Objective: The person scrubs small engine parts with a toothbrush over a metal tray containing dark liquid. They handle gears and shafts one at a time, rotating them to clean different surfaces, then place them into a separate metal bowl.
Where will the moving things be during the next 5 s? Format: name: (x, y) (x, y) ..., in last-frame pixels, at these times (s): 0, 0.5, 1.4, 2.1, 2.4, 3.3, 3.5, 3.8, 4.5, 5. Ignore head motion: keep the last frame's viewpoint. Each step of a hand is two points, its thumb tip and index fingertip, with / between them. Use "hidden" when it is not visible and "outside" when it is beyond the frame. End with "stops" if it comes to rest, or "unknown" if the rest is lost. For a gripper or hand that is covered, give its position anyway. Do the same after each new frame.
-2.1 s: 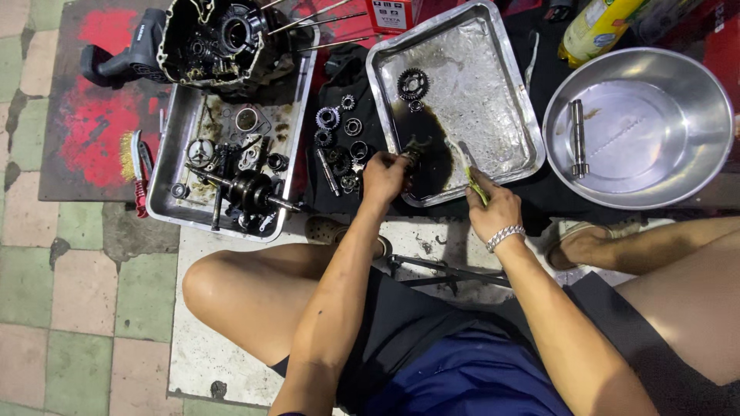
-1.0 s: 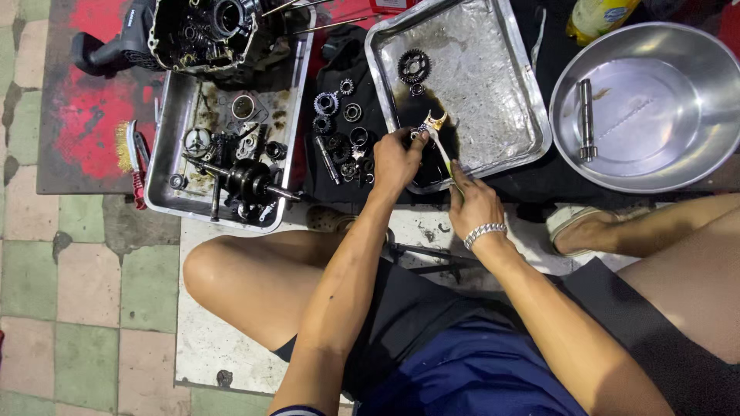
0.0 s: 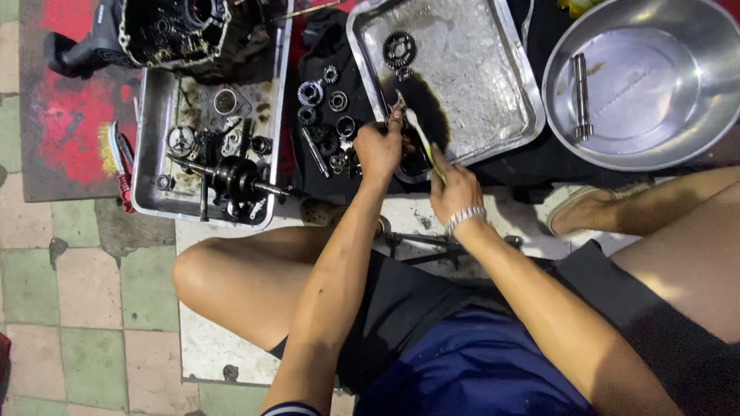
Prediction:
green and white toothbrush: (425, 144) (439, 150) (437, 148) (434, 145) (434, 149) (415, 144) (423, 154) (424, 161) (427, 172) (468, 161)
shift drum with forks: (397, 122) (395, 126) (399, 126) (396, 124) (396, 124) (390, 130) (389, 128) (390, 129) (405, 133) (419, 133)
left hand: (399, 112)/(402, 136) (405, 122)/(398, 141) (403, 127)/(393, 152) (398, 120)/(390, 148) (397, 119)/(391, 148) (392, 118)/(393, 150) (392, 118)/(393, 153) (391, 120)/(393, 155) (403, 128)/(388, 156) (416, 144)/(401, 130)
right hand: (435, 174)/(434, 144) (446, 176)/(448, 153) (441, 171)/(444, 147) (442, 178)/(442, 150) (440, 178)/(442, 149) (428, 170)/(427, 142) (436, 183)/(430, 152) (435, 191)/(434, 166) (437, 195)/(433, 168) (467, 173)/(469, 142)

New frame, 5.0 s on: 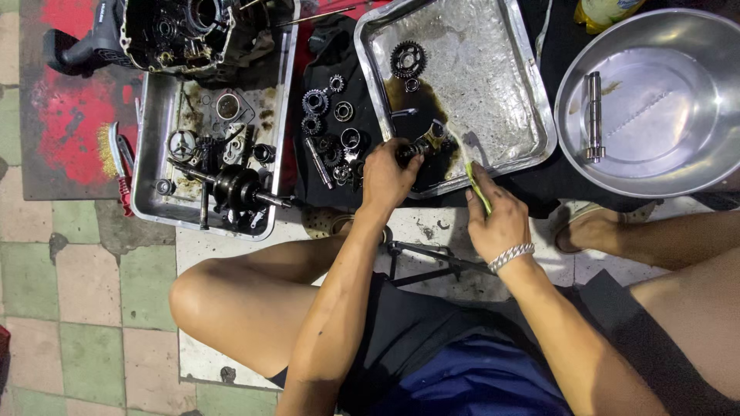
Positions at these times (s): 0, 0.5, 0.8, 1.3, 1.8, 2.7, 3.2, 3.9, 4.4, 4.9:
green and white toothbrush: (473, 179) (450, 176) (448, 177) (452, 168) (445, 175) (435, 166) (479, 165) (470, 154) (463, 161) (459, 163)
shift drum with forks: (423, 146) (424, 148) (422, 149) (416, 150) (412, 150) (405, 147) (407, 140) (420, 124) (410, 139) (400, 125)
left hand: (420, 157)/(405, 142) (424, 157)/(408, 141) (424, 157)/(408, 141) (418, 161)/(411, 134) (419, 155)/(403, 134) (417, 150)/(398, 137) (403, 152)/(395, 130) (408, 145)/(401, 114) (411, 150)/(404, 123) (396, 130)/(381, 116)
right hand: (472, 192)/(475, 159) (458, 209)/(458, 177) (457, 206)/(456, 176) (459, 197)/(461, 171) (451, 203)/(455, 178) (447, 203)/(448, 172) (476, 182)/(482, 153) (470, 183)/(473, 153) (465, 183)/(470, 161) (461, 186)/(464, 163)

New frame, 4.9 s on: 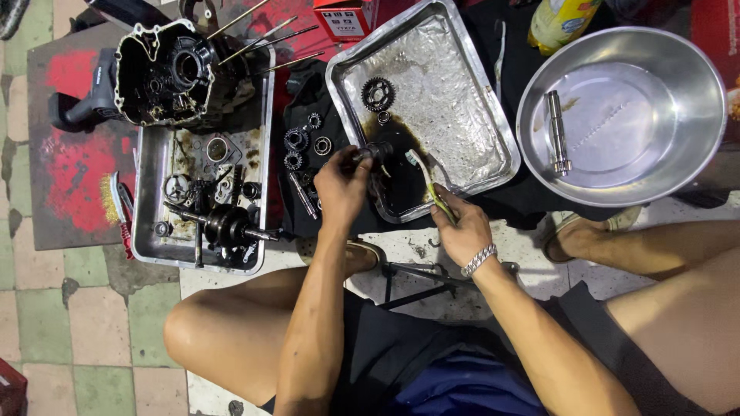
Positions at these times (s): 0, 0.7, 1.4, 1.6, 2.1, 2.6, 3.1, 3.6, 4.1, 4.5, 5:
green and white toothbrush: (430, 186) (428, 194) (412, 193) (420, 187) (425, 194) (425, 189) (426, 192) (429, 191) (432, 193) (423, 188) (419, 185)
shift drum with forks: (373, 154) (441, 127) (589, 150) (595, 147) stops
large dark gear: (378, 94) (378, 94) (378, 94) (378, 94) (378, 94) (378, 94) (373, 98) (391, 101) (434, 113) (622, 105) (608, 103)
left hand: (368, 159)/(354, 147) (435, 135)/(421, 110) (576, 141)/(584, 120) (540, 131)/(533, 111) (391, 126)/(369, 133) (385, 133)/(375, 125) (387, 113)/(376, 100) (387, 98)/(383, 91) (447, 124)/(436, 112) (622, 124)/(620, 104) (595, 100)/(610, 67)
right hand: (434, 208)/(436, 185) (432, 216)/(434, 208) (416, 231)/(417, 222) (427, 222)/(430, 221) (428, 217)/(432, 195) (427, 210)/(432, 188) (428, 212)/(431, 191) (431, 213)/(435, 190) (434, 217)/(437, 197) (423, 234)/(424, 223) (421, 229)/(423, 226)

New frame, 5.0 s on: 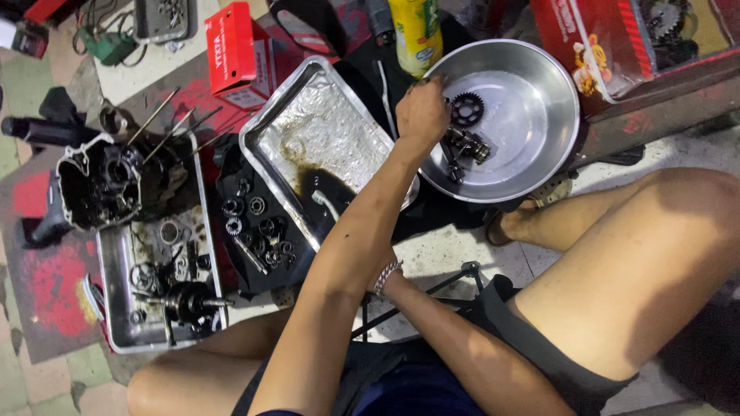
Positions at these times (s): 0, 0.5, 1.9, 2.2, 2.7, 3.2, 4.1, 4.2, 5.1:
green and white toothbrush: (331, 210) (334, 207) (346, 206) (338, 214) (344, 220) (349, 217) (350, 217) (341, 220) (335, 231)
small gear with sleeve: (257, 226) (257, 226) (319, 207) (320, 205) (309, 211) (313, 210) (308, 210) (308, 211) (320, 216)
left hand: (443, 103)/(445, 75) (239, 202)/(232, 197) (322, 217)/(306, 196) (325, 222)/(307, 209) (315, 215)/(310, 208) (316, 215)/(311, 210) (315, 214)/(311, 207) (318, 217)/(312, 206) (326, 216)/(321, 207)
right hand: (341, 248)/(347, 245) (341, 225)/(342, 208) (350, 220)/(355, 205) (346, 231)/(346, 209) (356, 237)/(353, 218) (360, 232)/(359, 223) (364, 234)/(359, 214) (354, 238)/(345, 215) (353, 249)/(345, 224)

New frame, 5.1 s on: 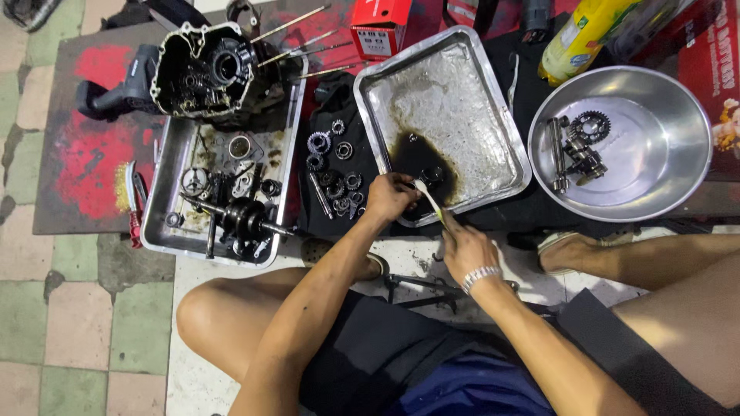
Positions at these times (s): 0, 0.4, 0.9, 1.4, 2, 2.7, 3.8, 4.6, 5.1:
green and white toothbrush: (436, 208) (439, 208) (435, 213) (437, 209) (434, 190) (444, 198) (437, 184) (431, 201) (434, 196)
right hand: (450, 231)/(447, 205) (450, 231)/(447, 209) (452, 236)/(452, 222) (453, 232)/(452, 212) (448, 220)/(444, 193) (455, 225)/(454, 199) (445, 214)/(445, 190) (444, 224)/(445, 202) (448, 226)/(446, 199)

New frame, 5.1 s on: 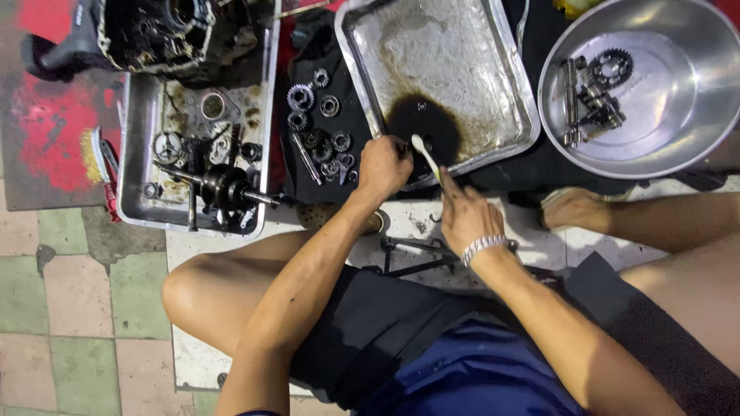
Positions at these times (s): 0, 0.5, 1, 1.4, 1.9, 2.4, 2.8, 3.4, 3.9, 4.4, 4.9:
small gear with sleeve: (404, 149) (404, 149) (402, 152) (410, 147) (404, 147) (401, 153) (401, 153) (399, 150) (401, 129) stops
left hand: (409, 155)/(403, 151) (408, 156)/(402, 155) (406, 155)/(400, 155) (409, 154)/(403, 154) (409, 154)/(401, 151) (404, 146)/(403, 153) (401, 147)/(403, 153) (396, 143)/(399, 148) (419, 133)/(404, 119) (414, 130)/(402, 122) (410, 127)/(395, 120)

